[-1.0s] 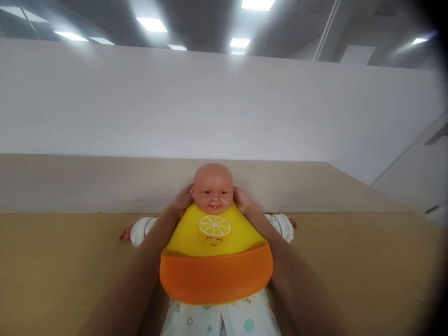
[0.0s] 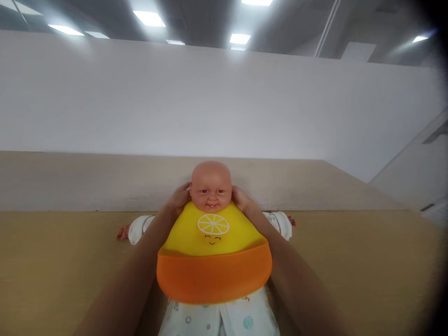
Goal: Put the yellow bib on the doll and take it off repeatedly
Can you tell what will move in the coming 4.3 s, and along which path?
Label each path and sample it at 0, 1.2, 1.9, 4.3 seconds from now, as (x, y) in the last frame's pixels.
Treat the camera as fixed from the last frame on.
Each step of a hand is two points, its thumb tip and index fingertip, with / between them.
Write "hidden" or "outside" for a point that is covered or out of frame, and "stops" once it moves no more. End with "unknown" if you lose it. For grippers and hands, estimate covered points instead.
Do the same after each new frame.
left hand: (202, 193)/(202, 186) (201, 194)/(200, 195) stops

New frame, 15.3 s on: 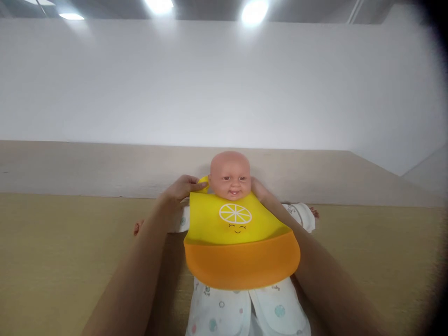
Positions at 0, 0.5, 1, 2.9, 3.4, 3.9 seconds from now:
yellow bib with orange pocket: (237, 231) (238, 232) (238, 230) (235, 223) (229, 219) (227, 216)
baby doll in white pajamas: (246, 296) (246, 295) (246, 295) (239, 284) stops
left hand: (209, 185)/(204, 192) (205, 182)/(201, 182) (211, 182)/(214, 180) (214, 188)/(216, 187) (212, 187)/(212, 183) (193, 208)/(194, 211)

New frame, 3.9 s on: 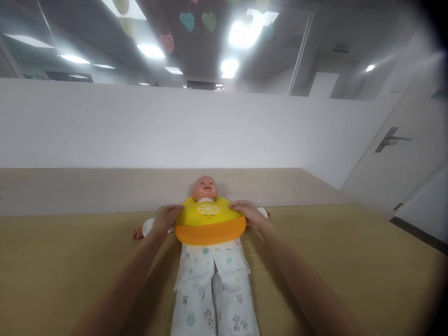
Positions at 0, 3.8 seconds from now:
right hand: (232, 208)/(231, 208) (271, 215)/(272, 213)

